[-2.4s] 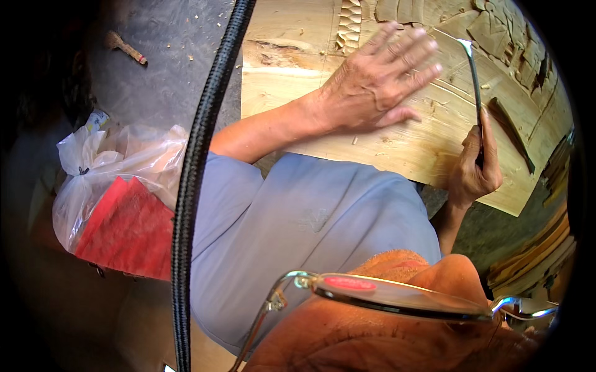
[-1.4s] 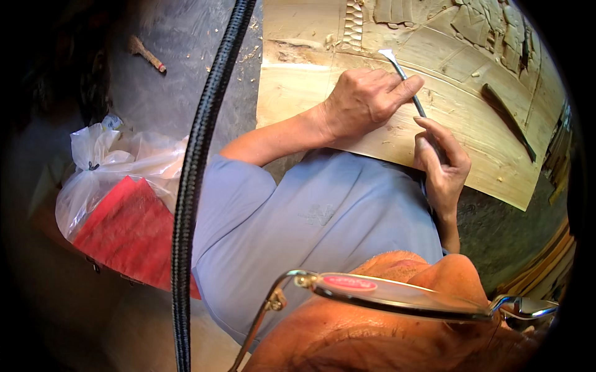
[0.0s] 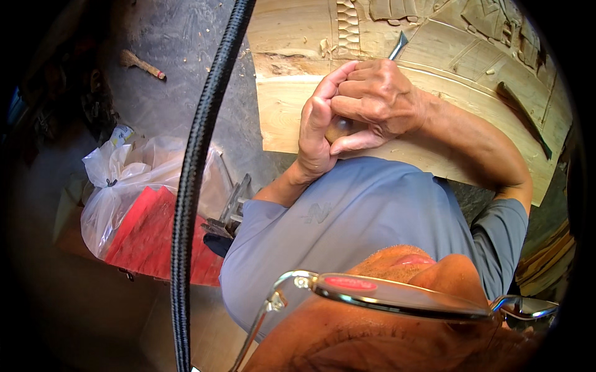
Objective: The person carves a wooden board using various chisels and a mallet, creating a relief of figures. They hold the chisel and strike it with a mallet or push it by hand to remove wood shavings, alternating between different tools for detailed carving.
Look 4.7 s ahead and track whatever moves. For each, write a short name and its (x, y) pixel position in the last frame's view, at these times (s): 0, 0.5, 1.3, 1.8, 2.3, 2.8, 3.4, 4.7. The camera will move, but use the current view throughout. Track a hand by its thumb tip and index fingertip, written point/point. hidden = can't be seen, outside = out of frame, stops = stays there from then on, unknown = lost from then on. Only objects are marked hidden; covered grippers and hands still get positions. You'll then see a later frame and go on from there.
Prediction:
fishtail chisel with round wooden knob: (370, 86) (372, 91) (377, 84) (384, 81) (393, 83) (403, 90) (424, 107) (505, 117)
left hand: (304, 93)/(355, 66) (287, 140)/(360, 67) (326, 102)/(369, 71) (318, 93)/(370, 72) (333, 100)/(375, 75) (357, 103)/(385, 82) (364, 121)/(395, 88) (423, 31)/(428, 26)
right hand: (337, 148)/(348, 111) (335, 124)/(349, 112) (343, 117)/(362, 112) (345, 117)/(365, 110) (353, 118)/(368, 112) (363, 121)/(376, 117) (383, 120)/(402, 126) (502, 130)/(507, 117)

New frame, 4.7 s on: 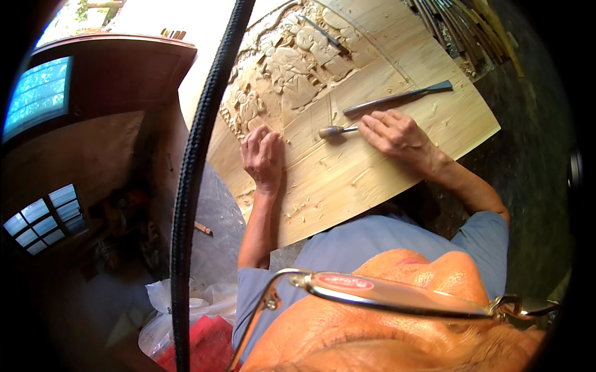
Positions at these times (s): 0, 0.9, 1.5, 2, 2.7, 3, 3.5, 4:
left hand: (277, 139)/(274, 134) (269, 145)/(269, 144) (324, 207)/(325, 195) (275, 216)/(272, 206) (286, 198)/(282, 184) (311, 197)/(300, 176) (329, 195)/(315, 171) (330, 164)/(329, 146)
right hand: (375, 137)/(365, 124) (462, 30)/(463, 26) (464, 32)/(461, 24) (472, 31)/(473, 26) (466, 28)/(468, 20) (469, 29)/(469, 21) (487, 29)/(488, 21) (494, 21)/(496, 14)

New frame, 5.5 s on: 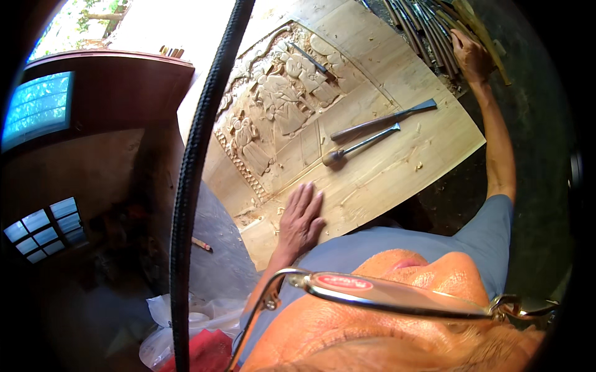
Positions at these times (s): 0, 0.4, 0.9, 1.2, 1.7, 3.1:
left hand: (323, 217)/(319, 192) (237, 234)/(226, 228) (254, 205)/(240, 195) stops
right hand: (449, 34)/(448, 29) (456, 30)/(456, 27) (489, 52)/(494, 44) (489, 51)/(493, 43) (475, 47)/(477, 43) (473, 46)/(471, 39)

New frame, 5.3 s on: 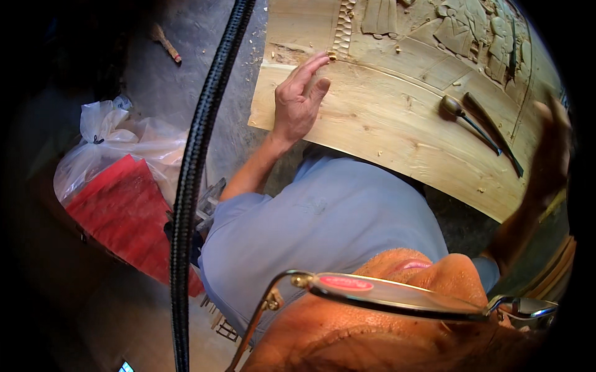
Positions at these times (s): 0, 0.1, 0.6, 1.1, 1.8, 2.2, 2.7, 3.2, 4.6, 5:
narrow gouge with long light wooden handle: hidden (457, 90) (334, 84) (320, 82) (335, 86) (338, 84) (340, 85) (345, 85) (397, 116) (399, 123)
left hand: (330, 82)/(327, 61) (318, 77)/(331, 63) (259, 88)/(313, 75) (254, 99)/(294, 76) (289, 114)/(308, 83) (301, 116)/(309, 80) (323, 125)/(313, 79) (342, 134)/(317, 82) (331, 103)/(329, 71) (385, 96)/(391, 43)

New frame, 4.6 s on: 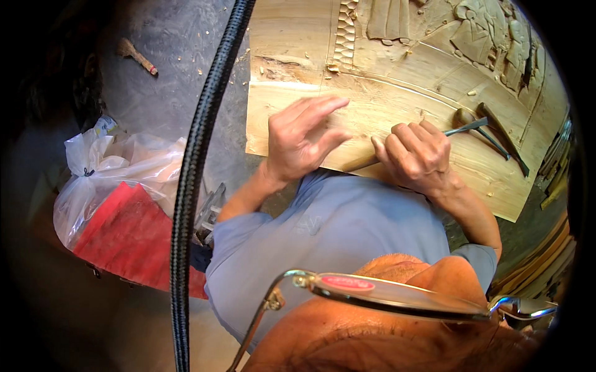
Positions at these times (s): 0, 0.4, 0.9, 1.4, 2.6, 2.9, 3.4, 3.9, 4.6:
narrow gouge with long light wooden handle: (416, 144) (420, 155) (450, 114) (454, 110) (351, 110) (353, 108) (354, 107) (355, 101) (353, 106)
left hand: (353, 141)/(344, 97) (400, 118)/(409, 60) (377, 149)/(388, 117) (383, 206)/(393, 178) (315, 158)/(323, 97) (319, 155)/(322, 96) (331, 151)/(326, 97) (333, 153)/(326, 100) (324, 156)/(324, 101)
right hand: (381, 140)/(400, 153) (386, 145)/(405, 158) (423, 95)/(442, 113) (434, 84)/(447, 102) (327, 127)/(339, 124) (329, 125)/(341, 123) (331, 125)/(344, 122) stops

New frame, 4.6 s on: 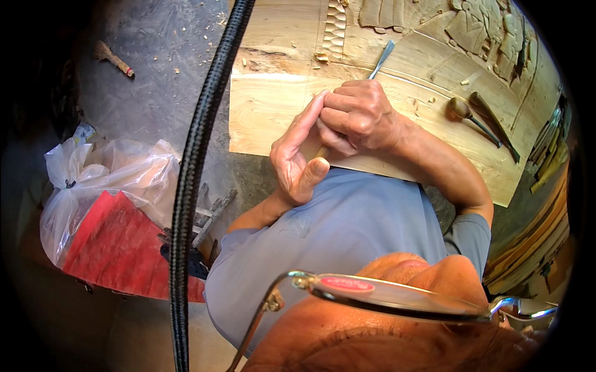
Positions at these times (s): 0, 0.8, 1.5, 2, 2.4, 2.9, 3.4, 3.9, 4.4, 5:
narrow gouge with long light wooden handle: (351, 105) (354, 103) (355, 101) (353, 99) (375, 124) (429, 142) (439, 133) (489, 98) (489, 106) (488, 103)
left hand: (323, 166)/(316, 99) (337, 158)/(319, 98) (345, 140)/(319, 95) (347, 138)/(319, 97) (312, 155)/(322, 107) (363, 124)/(365, 103) (377, 134)/(387, 119) (414, 157)/(434, 142) (429, 106)/(441, 96) (432, 77)/(441, 73)
right hand: (324, 123)/(341, 122) (326, 120)/(342, 120) (326, 118)/(341, 116) (324, 119)/(338, 115) (339, 129)/(357, 135) (421, 121)/(429, 129) (436, 138)/(440, 127) (492, 103)/(494, 93) (496, 119)/(501, 111) (537, 145)/(540, 142)

